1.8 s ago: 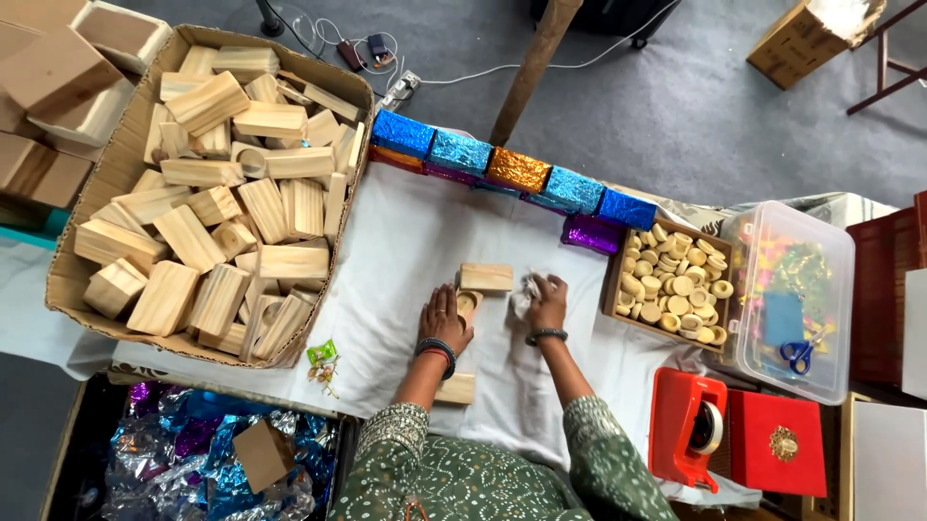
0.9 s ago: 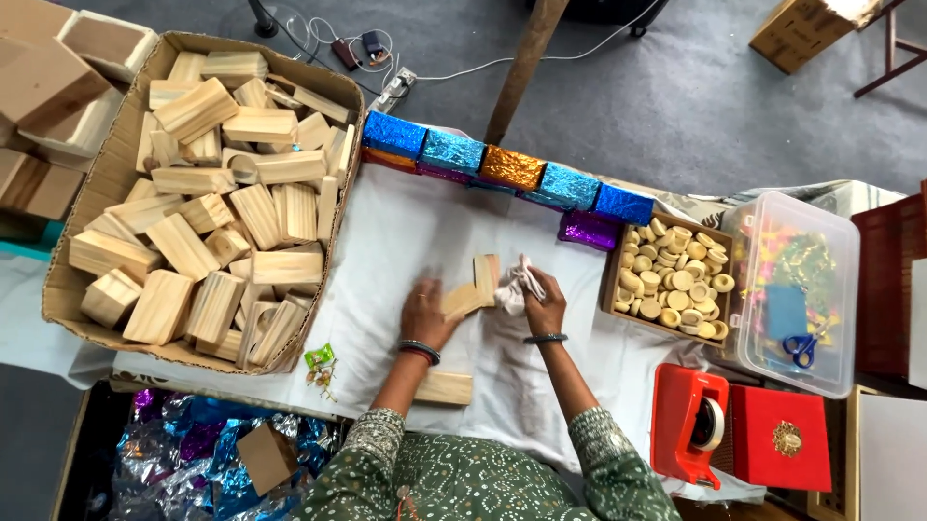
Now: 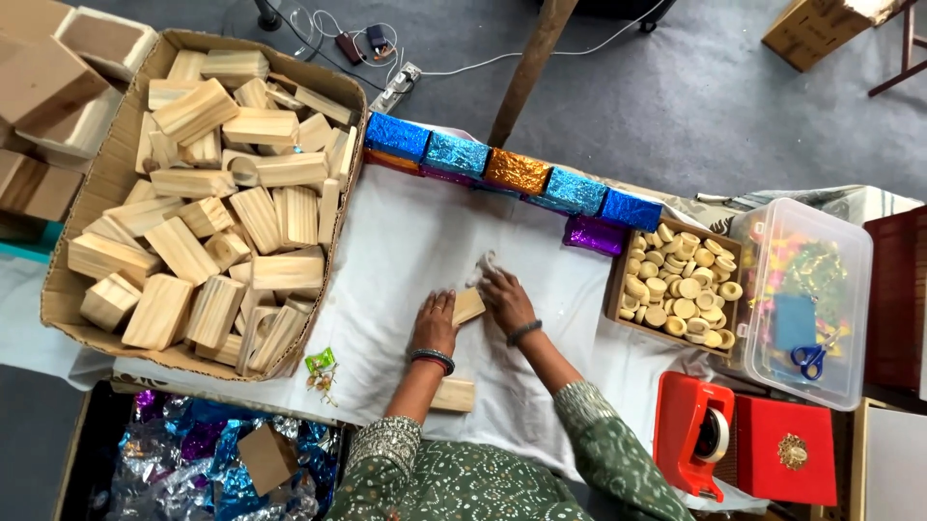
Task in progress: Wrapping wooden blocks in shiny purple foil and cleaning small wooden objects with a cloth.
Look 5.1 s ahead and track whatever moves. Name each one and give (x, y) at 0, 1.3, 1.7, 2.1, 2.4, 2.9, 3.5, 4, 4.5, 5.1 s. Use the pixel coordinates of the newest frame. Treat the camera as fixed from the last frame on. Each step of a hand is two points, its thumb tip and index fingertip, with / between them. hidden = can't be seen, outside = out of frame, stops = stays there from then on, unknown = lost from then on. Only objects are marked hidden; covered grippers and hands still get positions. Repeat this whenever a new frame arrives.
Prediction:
wooden box with swivel lid and two round hollows: (468, 305) (472, 304) (449, 315) (448, 317) (455, 314) (474, 284) (464, 309) (468, 285) (466, 297) (458, 308)
white cleaning cloth: (484, 268) (446, 310) (483, 293) (478, 294) (487, 305) (532, 296) (484, 287) (463, 324) (545, 313) (503, 265)
left hand: (459, 324)/(452, 288) (430, 331)/(429, 308) (444, 337)/(431, 309) (443, 339)/(430, 310) (445, 338)/(432, 309) (465, 310)/(458, 293) (461, 312)/(463, 301) (442, 303)/(460, 312) (441, 299)/(429, 304) (458, 331)/(445, 297)
right hand: (487, 299)/(480, 282) (445, 341)/(433, 329) (470, 323)/(459, 311) (476, 326)/(464, 310) (483, 333)/(474, 313) (528, 321)/(527, 298) (484, 316)/(474, 290) (468, 362)/(455, 331) (550, 322)/(550, 297) (482, 281)/(478, 266)

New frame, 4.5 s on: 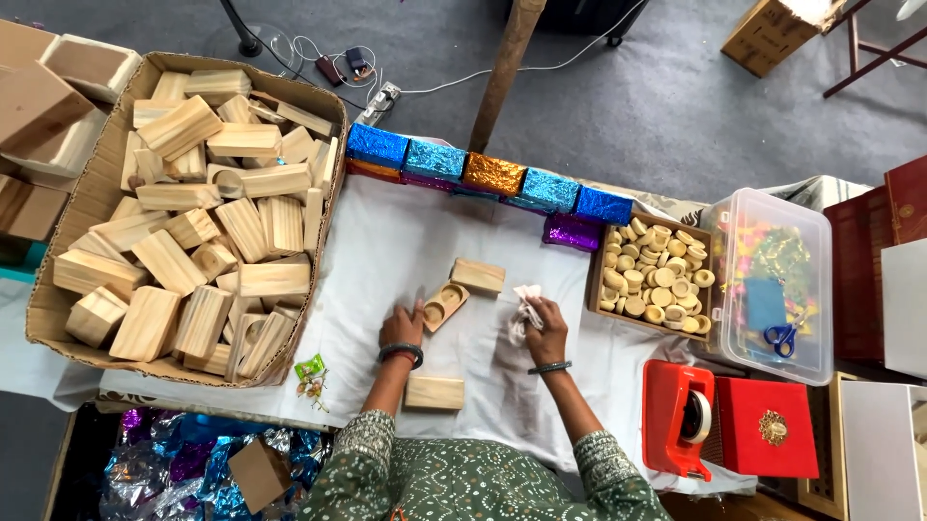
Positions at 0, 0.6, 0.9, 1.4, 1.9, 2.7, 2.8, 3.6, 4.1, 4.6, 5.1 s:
wooden box with swivel lid and two round hollows: (448, 301) (439, 310) (444, 302) (434, 311) (435, 312) (447, 305) (447, 306) (448, 305) (430, 317) (458, 296) (461, 302)
white cleaning cloth: (523, 310) (481, 266) (503, 268) (454, 290) (460, 296) (525, 296) (521, 271) (511, 298) (449, 301) (441, 307) (438, 311)
left hand: (422, 304)/(411, 310) (440, 334)/(426, 301) (438, 331)/(423, 299) (439, 330)/(424, 299) (439, 329)/(425, 299) (439, 331)/(427, 299) (439, 331)/(427, 299) (438, 330)/(425, 299) (430, 333)/(421, 302) (420, 332)/(423, 302) (424, 318)/(418, 294)
right hand: (529, 319)/(527, 293) (461, 283)/(456, 269) (495, 293)/(489, 273) (461, 311)/(454, 287) (457, 314)/(445, 300) (528, 297)/(522, 279) (520, 281)/(514, 260) (505, 305)/(513, 283) (434, 334)/(427, 306) (428, 331)/(427, 309) (443, 328)/(434, 312)

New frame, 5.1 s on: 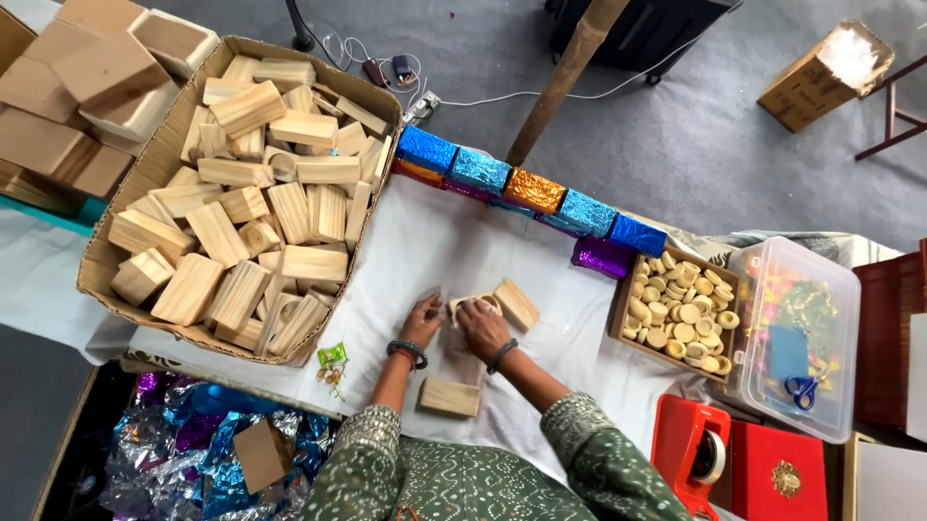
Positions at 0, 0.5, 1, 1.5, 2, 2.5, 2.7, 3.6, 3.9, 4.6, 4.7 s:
wooden box with swivel lid and two round hollows: (484, 302) (478, 349) (471, 331) (480, 328) (471, 339) (473, 330) (470, 330) (488, 309) (474, 301) (484, 294) (489, 293)
white cleaning cloth: (462, 308) (489, 293) (498, 316) (504, 316) (500, 310) (500, 315) (494, 325) (499, 347) (482, 360) (501, 313) (504, 308)
left hand: (444, 314)/(441, 289) (476, 289)/(488, 276) (474, 287)/(492, 303) (486, 290)/(502, 297) (478, 299)/(492, 311) (475, 291)/(491, 299) (477, 291)/(489, 305) (465, 305)/(484, 301) (462, 287)/(482, 289) (472, 296)/(493, 304) (477, 297)/(496, 298)
right hand: (464, 325)/(458, 309) (491, 282)/(487, 273) (502, 332)/(491, 314) (505, 327)/(505, 309) (507, 331)/(505, 310) (504, 325)/(501, 298) (504, 337)/(498, 314) (496, 343)/(512, 313) (496, 357)/(500, 329) (498, 344)/(488, 319) (495, 336)/(490, 317)

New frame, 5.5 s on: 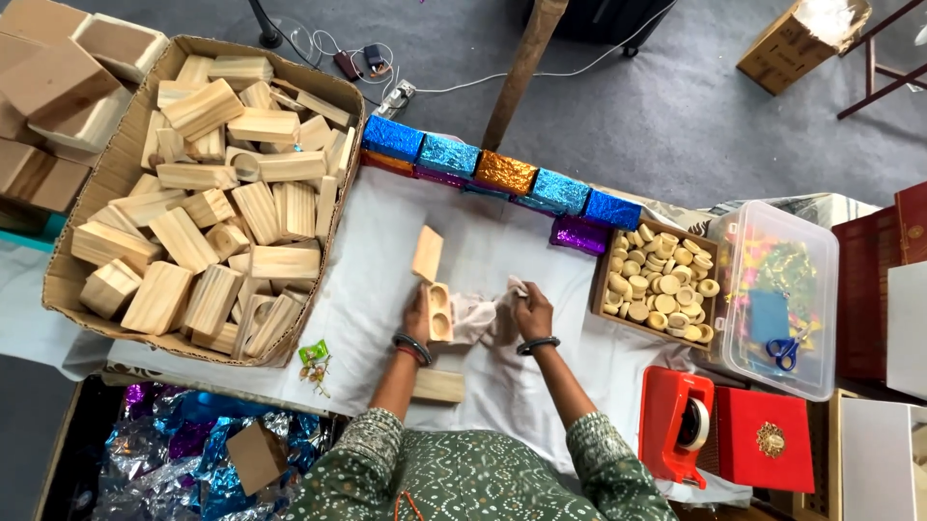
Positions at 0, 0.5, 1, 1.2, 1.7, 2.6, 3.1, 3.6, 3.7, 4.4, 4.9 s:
white cleaning cloth: (488, 316) (484, 309) (522, 309) (517, 310) (504, 325) (461, 301) (485, 257) (458, 251) (441, 254) (471, 265) (442, 294)
left hand: (424, 285)/(443, 291) (410, 290)/(423, 297) (437, 289)/(440, 298) (447, 291)/(439, 291) (445, 341)/(421, 301) (451, 334)/(427, 293) (447, 339)/(429, 292) (446, 341)/(429, 294) (446, 341)/(429, 297) (447, 338)/(429, 289) (439, 331)/(426, 309)
right hand: (517, 299)/(516, 283) (462, 330)/(472, 295) (532, 309)/(545, 276) (521, 316)/(531, 283) (511, 341)/(504, 313) (473, 311)/(460, 286) (493, 264)/(486, 248) (475, 252)/(456, 235) (454, 270)/(433, 256) (485, 268)/(476, 248) (446, 310)/(438, 292)

